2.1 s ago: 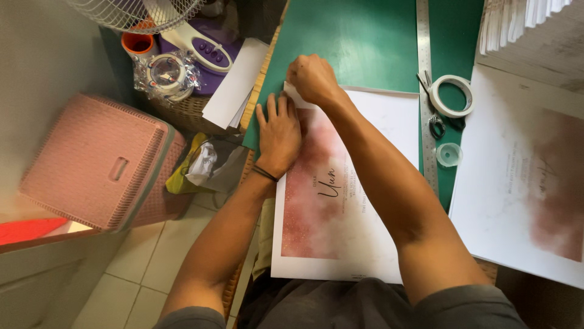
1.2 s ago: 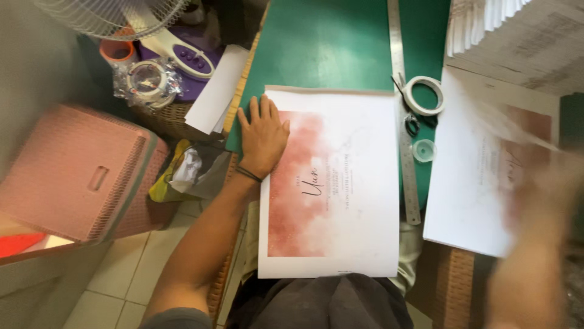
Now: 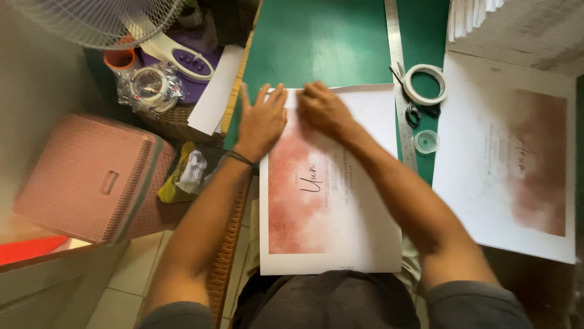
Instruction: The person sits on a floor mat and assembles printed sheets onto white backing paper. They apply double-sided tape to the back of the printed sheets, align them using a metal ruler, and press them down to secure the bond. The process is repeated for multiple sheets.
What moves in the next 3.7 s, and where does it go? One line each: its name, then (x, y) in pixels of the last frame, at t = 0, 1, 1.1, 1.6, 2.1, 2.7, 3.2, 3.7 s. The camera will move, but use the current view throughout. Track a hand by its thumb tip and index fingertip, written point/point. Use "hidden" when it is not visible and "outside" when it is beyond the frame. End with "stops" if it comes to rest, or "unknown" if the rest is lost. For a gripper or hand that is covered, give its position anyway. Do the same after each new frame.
pink and white printed sheet reading Uun: (329, 180) (319, 138) (318, 130) (313, 111) stops
long steel ruler: (400, 91) (393, 108) (381, 103) (327, 108) (329, 98) (334, 104) (343, 99) (343, 99)
left hand: (286, 109)/(281, 87) (311, 76)/(299, 51) (310, 68)/(298, 43) (325, 64)/(315, 36) (321, 68)/(314, 41) (320, 69)/(313, 41) unknown
right hand: (305, 107)/(306, 107) (397, 211)/(395, 173) (390, 212)/(388, 174) (363, 141)/(366, 120) (328, 204)/(336, 171) (325, 209)/(337, 172) (327, 209)/(341, 168) (329, 196)/(339, 171)

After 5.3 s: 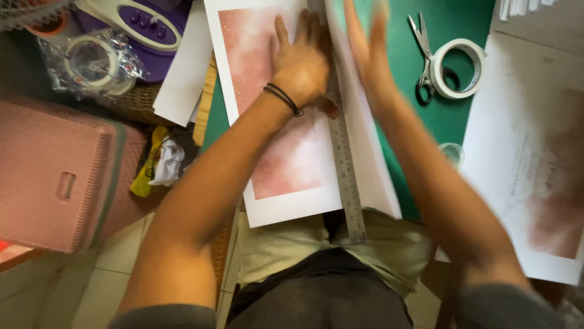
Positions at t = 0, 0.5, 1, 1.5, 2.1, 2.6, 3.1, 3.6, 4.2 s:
pink and white printed sheet reading Uun: (306, 105) (317, 107) (318, 105) (287, 112) (291, 106) (288, 105) (288, 108) (312, 155) (301, 132)
long steel ruler: (336, 114) (338, 109) (430, 108) (341, 114) (330, 130) (331, 129) (351, 130) (396, 137) (389, 93)
small clear round plastic cap: (451, 154) (451, 154) (451, 154) (451, 154) hidden hidden (426, 178) (436, 164) (436, 164)
left hand: (329, 117)/(322, 26) (337, 101)/(311, 32) (319, 75)/(306, 42) (343, 129)/(333, 59) (336, 159)/(328, 90) (340, 159)/(321, 75) (354, 160)/(352, 85) (382, 252)/(382, 224) (260, 13)/outside
right hand: (378, 54)/(365, 14) (356, 245)/(371, 211) (428, 230)/(431, 189) (371, 200)/(376, 174) (348, 109)/(351, 101) unknown

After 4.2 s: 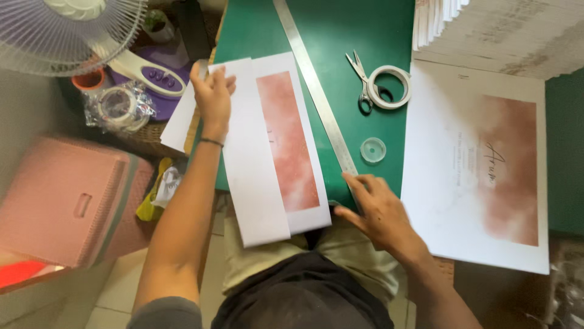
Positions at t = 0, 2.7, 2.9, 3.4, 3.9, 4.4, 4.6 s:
pink and white printed sheet reading Uun: (269, 148) (266, 138) (268, 133) (269, 135) (268, 142) (271, 134) (265, 135)
long steel ruler: (322, 105) (303, 142) (307, 137) (305, 143) (302, 144) (309, 144) (302, 141)
left hand: (228, 64)/(212, 51) (295, 78)/(275, 55) (296, 133)/(281, 67) (295, 139)/(284, 82) (297, 140)/(284, 85) (302, 135)/(287, 70) (300, 136)/(282, 70)
right hand: (342, 210)/(347, 175) (315, 206)/(320, 186) (321, 202)/(325, 182) (366, 185)/(351, 179) (337, 120)/(316, 121) (325, 99)/(308, 96) (327, 232)/(336, 189)

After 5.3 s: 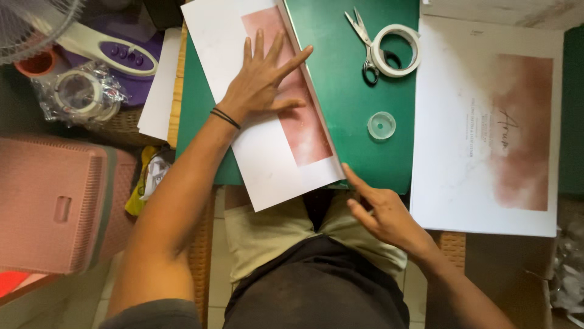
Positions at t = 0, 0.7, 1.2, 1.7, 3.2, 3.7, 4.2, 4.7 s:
pink and white printed sheet reading Uun: (265, 102) (255, 93) (245, 90) (254, 111) outside stops
long steel ruler: (313, 96) (305, 116) (301, 111) (320, 113) (352, 115) stops
small clear round plastic cap: (381, 125) (329, 118) (351, 152) (380, 197) (438, 156) stops
left hand: (306, 108)/(306, 51) (311, 126)/(291, 55) (311, 128)/(277, 52) (324, 131)/(305, 62) (311, 166)/(309, 142) (303, 153)/(305, 141) stops
right hand: (350, 205)/(347, 165) (336, 137)/(322, 128) unknown

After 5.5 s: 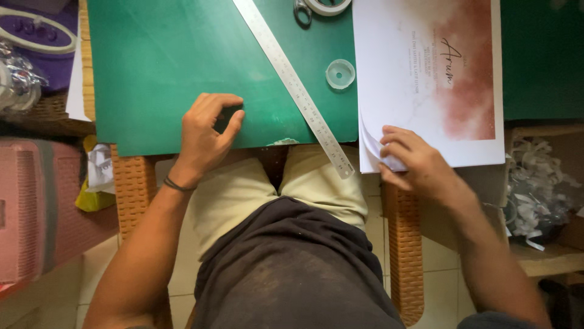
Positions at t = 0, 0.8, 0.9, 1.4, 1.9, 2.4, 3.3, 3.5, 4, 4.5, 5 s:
roll of white double-sided tape: (328, 2) (328, 2) outside outside (279, 67) (284, 175) (316, 172) stops
white-backed printed sheets reading Arum: (427, 66) (356, 75) (293, 79) (162, 151) (143, 130) (161, 124) (170, 118) (171, 117) (174, 115) (168, 112) (169, 115)
left hand: (242, 113)/(238, 103) (219, 152)/(237, 132) (151, 153)/(158, 125) (31, 164)/(45, 168) (20, 145)/(20, 154) (209, 118)/(216, 102) outside outside outside outside (208, 11)/outside
right hand: (380, 167)/(378, 155) (271, 198)/(254, 191) (274, 162)/(261, 156) (337, 22)/(340, 1) (292, 104)/(293, 95) (298, 195)/(294, 192) (315, 162)/(311, 151) (313, 161)/(309, 152) (316, 159)/(311, 152) (313, 163)/(308, 155) (306, 163)/(303, 150)

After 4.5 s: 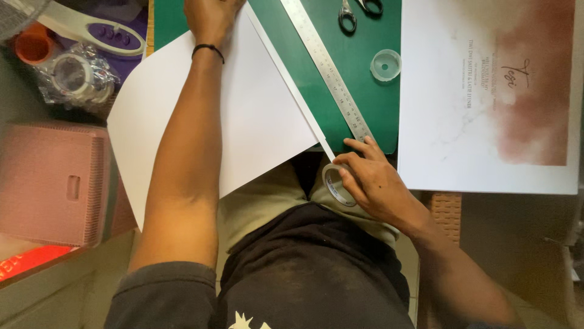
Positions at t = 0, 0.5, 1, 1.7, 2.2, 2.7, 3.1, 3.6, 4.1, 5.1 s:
roll of white double-sided tape: (340, 185) (341, 181) (334, 164) (328, 145) (328, 135) (326, 133) (334, 197) (321, 141) (338, 147) (341, 181)
black-handled scissors: (354, 9) (354, 9) (354, 9) outside (349, 45) (358, 132) (362, 4) outside stops
white-backed printed sheets reading Arum: (212, 114) (211, 118) (207, 126) (194, 131) (191, 130) (185, 132) (192, 134) (199, 125) (216, 122) (216, 119)
left hand: outside/(230, 4) (253, 23)/(247, 7) (329, 157)/(329, 130) (321, 126)/(312, 136) (322, 121)/(316, 135) (319, 114)/(316, 127) (329, 164)/(325, 153) (313, 129)/(308, 96) (291, 118)/(290, 91) outside
right hand: (340, 173)/(336, 164) (334, 172)/(332, 159) (334, 159)/(334, 135) (361, 18)/outside (375, 66)/(362, 29) (402, 117)/(377, 107) (376, 35)/(390, 9) (335, 159)/(340, 169) (338, 174)/(336, 165) (344, 168)/(342, 156)

